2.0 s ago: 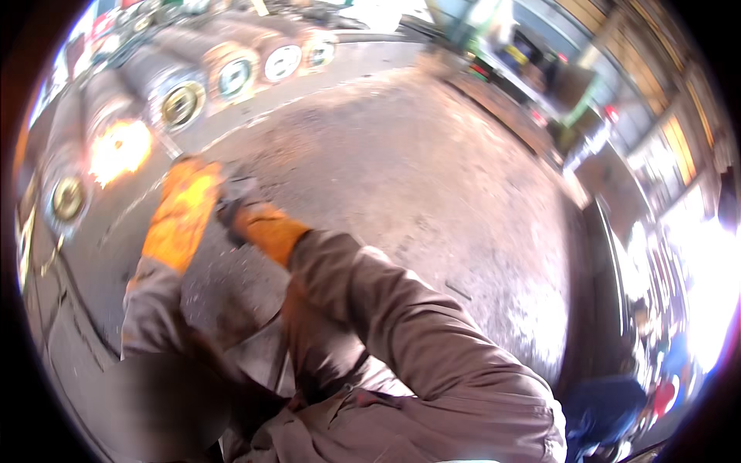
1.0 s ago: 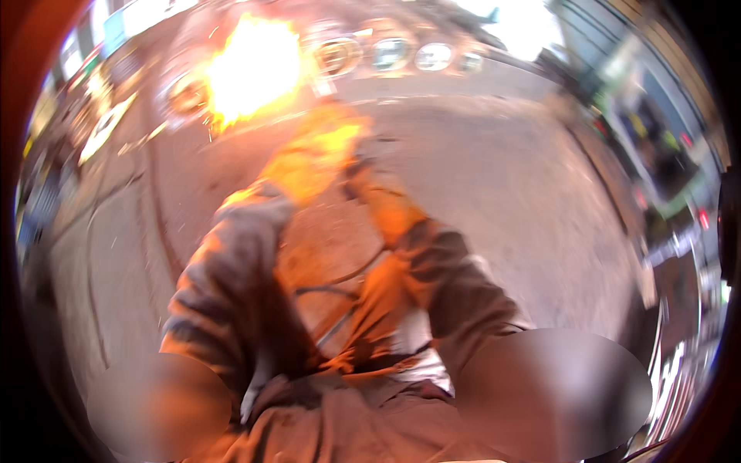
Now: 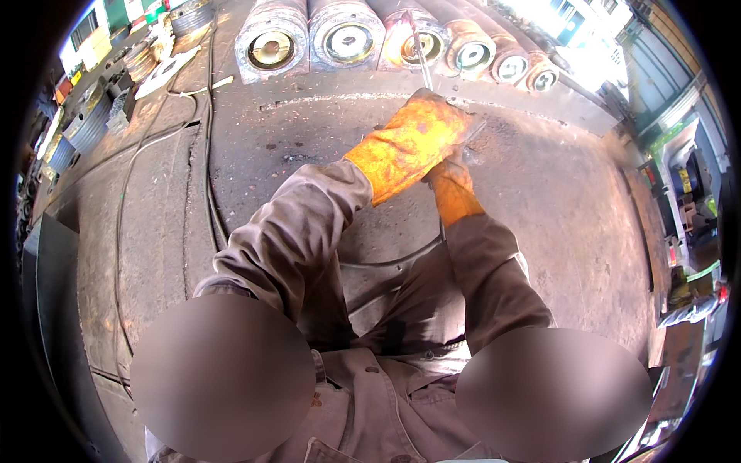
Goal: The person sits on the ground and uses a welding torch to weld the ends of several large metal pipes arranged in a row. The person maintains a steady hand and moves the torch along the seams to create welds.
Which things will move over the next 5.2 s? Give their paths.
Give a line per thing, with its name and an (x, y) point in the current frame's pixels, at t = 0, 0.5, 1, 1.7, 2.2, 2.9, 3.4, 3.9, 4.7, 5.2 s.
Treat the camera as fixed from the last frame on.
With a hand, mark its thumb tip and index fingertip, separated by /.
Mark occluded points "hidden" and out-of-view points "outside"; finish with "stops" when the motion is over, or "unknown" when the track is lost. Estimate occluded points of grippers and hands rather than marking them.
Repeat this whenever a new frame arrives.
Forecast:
left hand: (449, 134)/(454, 125) (459, 136)/(468, 125) (461, 136)/(474, 124) (461, 138)/(470, 125) (459, 141)/(472, 127) (457, 146)/(460, 135) (453, 149)/(462, 137) (454, 149)/(464, 138) (456, 147)/(462, 138) (457, 141)/(460, 115)
right hand: (422, 164)/(428, 155) (425, 163)/(432, 156) (425, 161)/(432, 156) (427, 159)/(433, 156) (427, 158)/(433, 157) (429, 160)/(435, 160) (430, 163)/(436, 164) (430, 164)/(435, 166) (425, 158)/(431, 163) (417, 145)/(421, 151)

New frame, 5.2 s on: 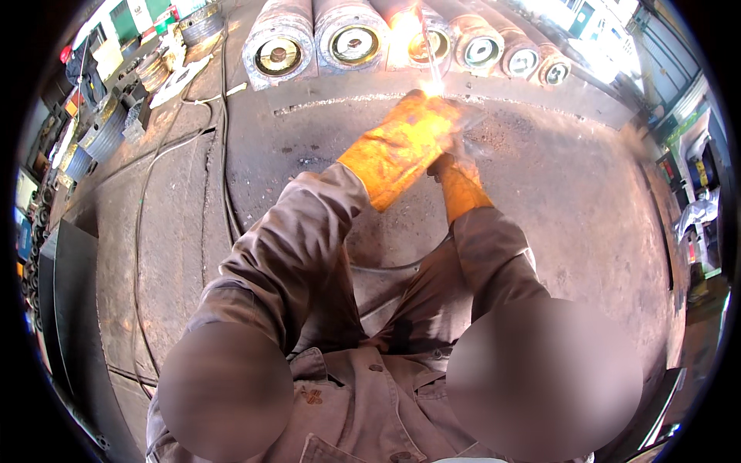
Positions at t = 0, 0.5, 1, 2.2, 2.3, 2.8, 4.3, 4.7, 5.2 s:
metal gas torch with hoses: (441, 100) (437, 108) (445, 104) (447, 105) (442, 103) (446, 102) (461, 102) (461, 103) (466, 106)
left hand: (465, 140)/(467, 114) (369, 148)/(354, 139) (378, 187)/(373, 165) (371, 195)/(365, 178) (368, 195)/(361, 179) (372, 198)/(368, 179) (385, 202)/(380, 182) (382, 203)/(378, 182) (398, 197)/(392, 178)
right hand: (428, 145)/(433, 152) (426, 133)/(426, 152) (426, 128)/(424, 145) (423, 133)/(422, 148) (419, 131)/(418, 145) (425, 125)/(414, 127) (437, 122)/(434, 125) (436, 122)/(435, 127) (441, 126)/(441, 133)

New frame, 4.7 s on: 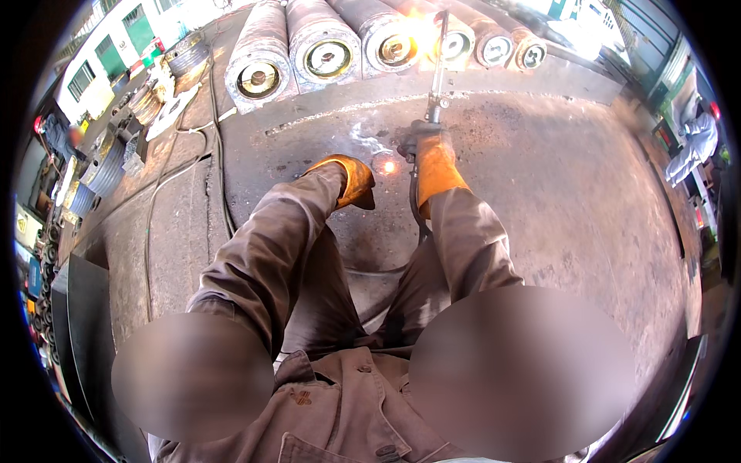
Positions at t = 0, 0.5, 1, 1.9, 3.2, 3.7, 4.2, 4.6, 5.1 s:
metal gas torch with hoses: (435, 100) (440, 101) (424, 110) (430, 106) (432, 99) stops
left hand: (370, 206)/(365, 187) (384, 198)/(379, 181) unknown
right hand: (414, 122)/(413, 126) (418, 124)/(419, 131) (399, 118)/(402, 135) (420, 119)/(418, 139) (396, 113)/(401, 127) (394, 111)/(399, 124) (393, 113)/(397, 124) stops

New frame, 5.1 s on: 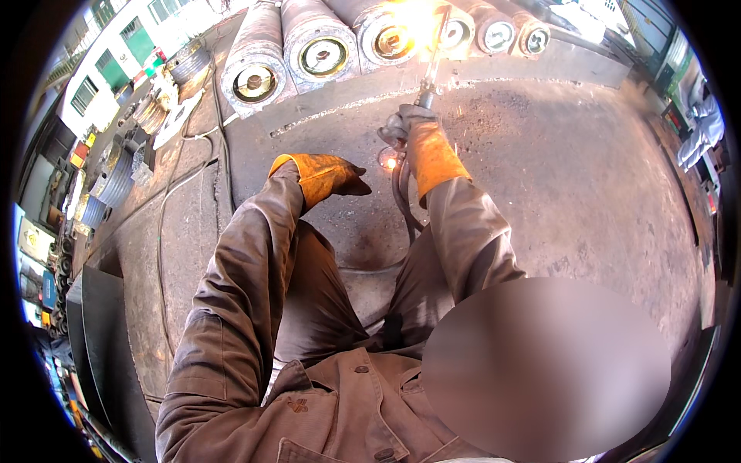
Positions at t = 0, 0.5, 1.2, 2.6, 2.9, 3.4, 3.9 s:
metal gas torch with hoses: (428, 87) (406, 90) (419, 87) (415, 87) (383, 99) (402, 95) (390, 111)
left hand: (359, 187)/(362, 169) (347, 192)/(350, 175) (357, 185)/(368, 169) (373, 187)/(373, 159) (352, 197)/(350, 169) (369, 190)/(365, 164) (357, 194)/(353, 171)
right hand: (389, 111)/(392, 119) (362, 129)/(368, 134) (388, 111)/(386, 120) (388, 126)/(388, 132) (365, 153)/(374, 151) (381, 152)/(388, 153) (382, 143)/(385, 151)

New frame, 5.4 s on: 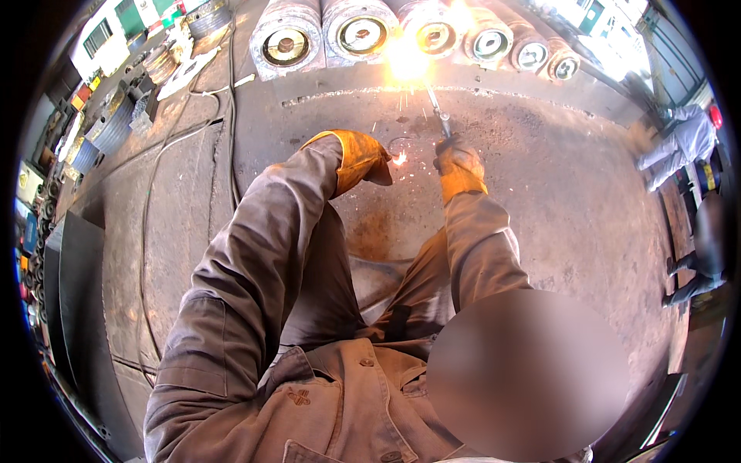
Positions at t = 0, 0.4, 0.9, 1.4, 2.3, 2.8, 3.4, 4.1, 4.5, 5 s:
metal gas torch with hoses: (443, 119) (446, 118) (449, 118) (446, 118) (482, 99) (458, 102) (468, 109) (469, 108) (458, 111) (455, 111)
left hand: (388, 182)/(385, 159) (385, 186)/(382, 163) (386, 184)/(383, 164) (388, 185)/(386, 162) (374, 181)/(380, 167) (367, 180)/(377, 167) (379, 185)/(380, 163) (370, 173)/(376, 162) (387, 164)/(398, 168) (384, 175)/(391, 170)
right hand: (442, 146)/(447, 149) (443, 149)/(448, 153) (446, 142)/(452, 151) (442, 150)/(446, 151) (461, 119)/(456, 128) (433, 128)/(431, 135) (437, 111)/(439, 120) (450, 109)/(446, 126) (447, 108)/(441, 126) (430, 112)/(430, 133)

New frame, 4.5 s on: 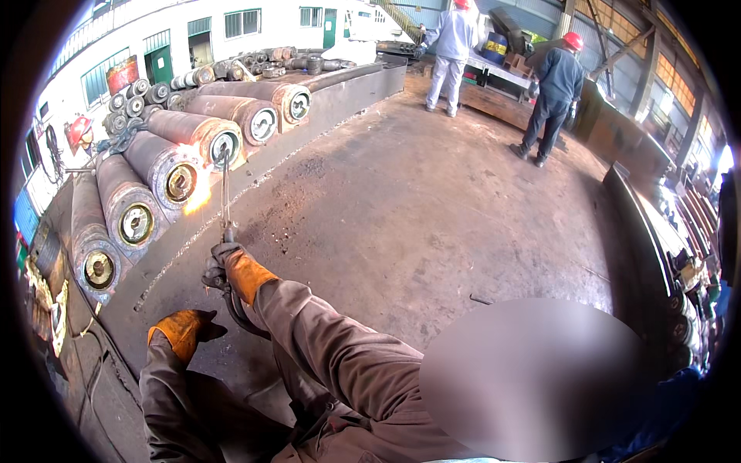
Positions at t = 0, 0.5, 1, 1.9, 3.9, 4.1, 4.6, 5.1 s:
metal gas torch with hoses: (228, 228) (229, 228) (230, 226) (233, 238) (206, 258) (217, 244) (209, 254) (202, 262)
left hand: (198, 321)/(212, 314) (209, 325)/(215, 316) (216, 327)/(209, 315) (209, 325)/(211, 313) (176, 283)/(178, 288) (178, 277)/(177, 280) (171, 278)/(160, 275) (175, 277)/(159, 266)
right hand: (221, 232)/(226, 250) (214, 245)/(226, 260) (233, 241)/(246, 258) (226, 241)/(227, 259) (195, 262)/(199, 273) (201, 258)/(205, 269) stops

